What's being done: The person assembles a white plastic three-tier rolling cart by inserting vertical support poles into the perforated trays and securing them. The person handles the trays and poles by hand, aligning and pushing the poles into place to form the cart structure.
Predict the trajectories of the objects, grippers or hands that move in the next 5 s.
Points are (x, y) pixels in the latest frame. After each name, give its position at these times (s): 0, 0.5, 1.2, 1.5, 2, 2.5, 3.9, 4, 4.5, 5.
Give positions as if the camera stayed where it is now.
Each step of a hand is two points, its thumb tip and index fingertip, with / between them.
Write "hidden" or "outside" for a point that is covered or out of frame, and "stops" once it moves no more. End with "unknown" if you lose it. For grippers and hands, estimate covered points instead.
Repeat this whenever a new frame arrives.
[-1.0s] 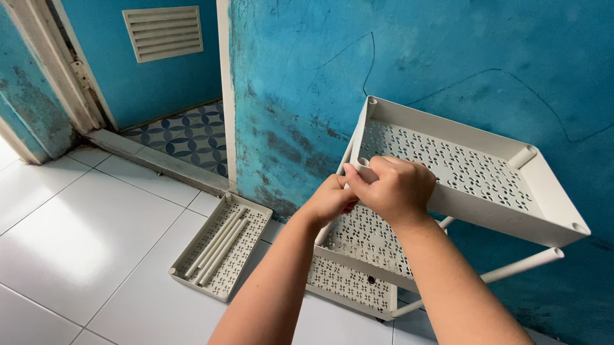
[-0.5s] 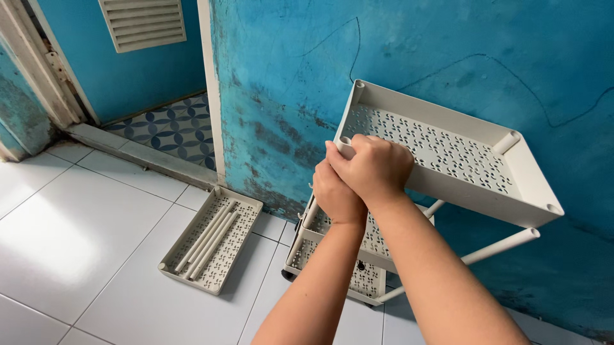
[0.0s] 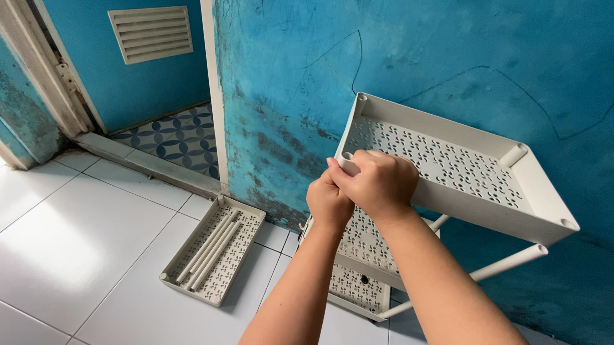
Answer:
white perforated plastic tray: (449, 168) (468, 171) (497, 197) (492, 212) (488, 222) (396, 184) (406, 153) (405, 151) (405, 152) (424, 146)
white rolling cart frame with poles: (366, 247) (375, 248) (404, 287) (389, 297) (390, 329) (361, 307) (363, 247) (363, 244) (369, 245) (364, 238)
left hand: (351, 168)/(352, 175) (360, 184)/(351, 196) (359, 227)/(367, 213) (361, 195)/(350, 181) (344, 223)/(341, 239) (418, 299)/(395, 307) (493, 234)/(483, 240) (493, 234)/(483, 241) (506, 238)/(501, 236) (492, 255)/(475, 255)
right hand: (335, 162)/(359, 173) (359, 146)/(387, 160) (393, 231)/(436, 253) (431, 294)/(479, 302) outside/(517, 320) (510, 234)/(514, 198) (474, 225)/(491, 224) (470, 224)/(500, 227) (467, 236)/(513, 229) (482, 223)/(531, 212)

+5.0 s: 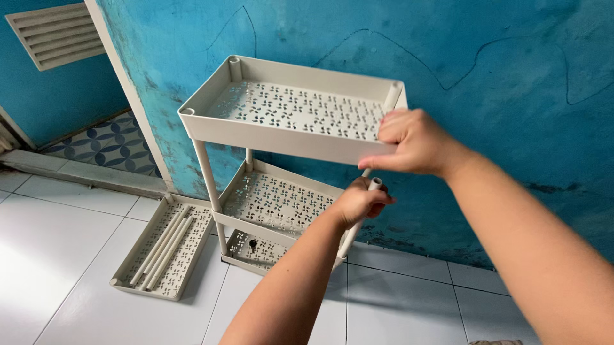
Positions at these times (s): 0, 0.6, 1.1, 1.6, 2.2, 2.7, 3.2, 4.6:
white perforated plastic tray: (297, 110) (297, 112) (298, 119) (290, 127) (282, 123) (274, 129) (266, 114) (260, 71)
white rolling cart frame with poles: (283, 206) (281, 209) (275, 215) (262, 220) (255, 217) (254, 225) (275, 237) (282, 269)
left hand: (393, 200)/(379, 203) (383, 201)/(373, 187) (221, 154)/(200, 141) (225, 141)/(224, 149) (224, 147)/(226, 147) (222, 142)/(222, 153) (237, 153)/(245, 153) (237, 151)/(242, 153)
right hand: (358, 172)/(394, 154) (360, 179)/(390, 167) (289, 162)/(307, 150) (199, 145)/(228, 139) (206, 150)/(233, 144) (189, 154)/(217, 150) (195, 155)/(217, 148) (194, 163)/(224, 150)

